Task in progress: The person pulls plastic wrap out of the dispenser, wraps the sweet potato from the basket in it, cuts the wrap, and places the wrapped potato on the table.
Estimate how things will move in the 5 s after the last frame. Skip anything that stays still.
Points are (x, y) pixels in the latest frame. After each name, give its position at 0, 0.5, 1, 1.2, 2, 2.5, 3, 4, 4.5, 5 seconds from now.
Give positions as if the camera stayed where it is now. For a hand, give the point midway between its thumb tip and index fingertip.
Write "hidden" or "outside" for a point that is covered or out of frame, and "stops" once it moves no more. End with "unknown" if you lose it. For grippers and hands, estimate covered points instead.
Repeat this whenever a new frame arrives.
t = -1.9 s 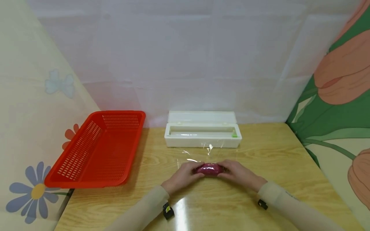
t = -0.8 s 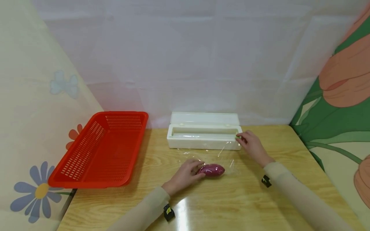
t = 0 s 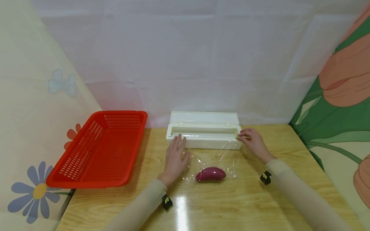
purple sweet potato: (211, 174) (211, 174) (211, 173) (211, 174) (208, 181) (208, 179) (207, 173) (208, 179) (208, 174) (207, 172)
clear plastic wrap sheet: (212, 162) (212, 162) (209, 162) (209, 162) (206, 167) (206, 166) (206, 162) (206, 171) stops
left hand: (182, 145) (186, 152) (202, 173) (201, 175) (198, 181) (196, 178) (196, 174) (194, 178) (192, 170) (191, 168)
right hand: (232, 137) (236, 136) (212, 170) (211, 175) (208, 182) (208, 182) (209, 173) (212, 179) (214, 176) (210, 175)

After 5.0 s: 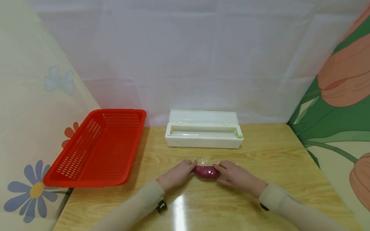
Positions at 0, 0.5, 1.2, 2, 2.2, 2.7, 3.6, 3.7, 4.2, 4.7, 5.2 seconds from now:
purple sweet potato: (206, 171) (206, 167) (207, 166) (206, 160) (206, 159) (202, 167) stops
clear plastic wrap sheet: (205, 167) (206, 165) (207, 166) (206, 160) (206, 159) (202, 167) stops
left hand: (191, 167) (191, 164) (195, 166) (196, 161) (194, 160) (187, 170) (185, 174) (186, 172) (183, 168) (185, 173) (188, 170)
right hand: (209, 174) (208, 170) (209, 167) (207, 161) (207, 159) (201, 169) (200, 172) stops

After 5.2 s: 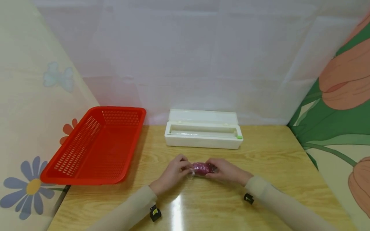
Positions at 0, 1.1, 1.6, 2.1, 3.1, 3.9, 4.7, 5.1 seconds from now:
right hand: (198, 172) (198, 170) (201, 171) (208, 174) (207, 166) (199, 166) (196, 166) (195, 170)

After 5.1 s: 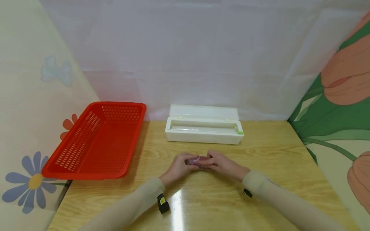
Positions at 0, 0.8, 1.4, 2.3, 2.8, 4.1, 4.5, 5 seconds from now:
purple sweet potato: (198, 162) (198, 161) (199, 162) (202, 171) (200, 177) (201, 173) stops
clear plastic wrap sheet: (197, 161) (197, 161) (199, 162) (201, 172) (200, 178) (201, 173) stops
left hand: (192, 162) (192, 161) (193, 161) (191, 172) (190, 180) (192, 177) (193, 176) (189, 176)
right hand: (195, 165) (194, 164) (198, 160) (199, 173) (198, 179) (199, 174) stops

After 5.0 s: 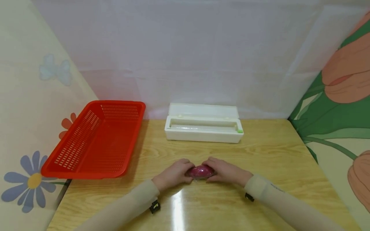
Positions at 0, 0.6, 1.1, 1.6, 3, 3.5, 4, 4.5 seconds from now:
purple sweet potato: (201, 171) (203, 169) (205, 168) (204, 170) (205, 156) (230, 152) (264, 141) (276, 131)
clear plastic wrap sheet: (201, 172) (202, 169) (205, 168) (204, 170) (205, 156) (230, 152) (264, 141) (276, 131)
left hand: (188, 175) (193, 171) (195, 173) (197, 177) (195, 168) (182, 164) (168, 160) (164, 160)
right hand: (197, 174) (198, 172) (199, 172) (198, 173) (199, 162) (228, 155) (263, 145) (275, 135)

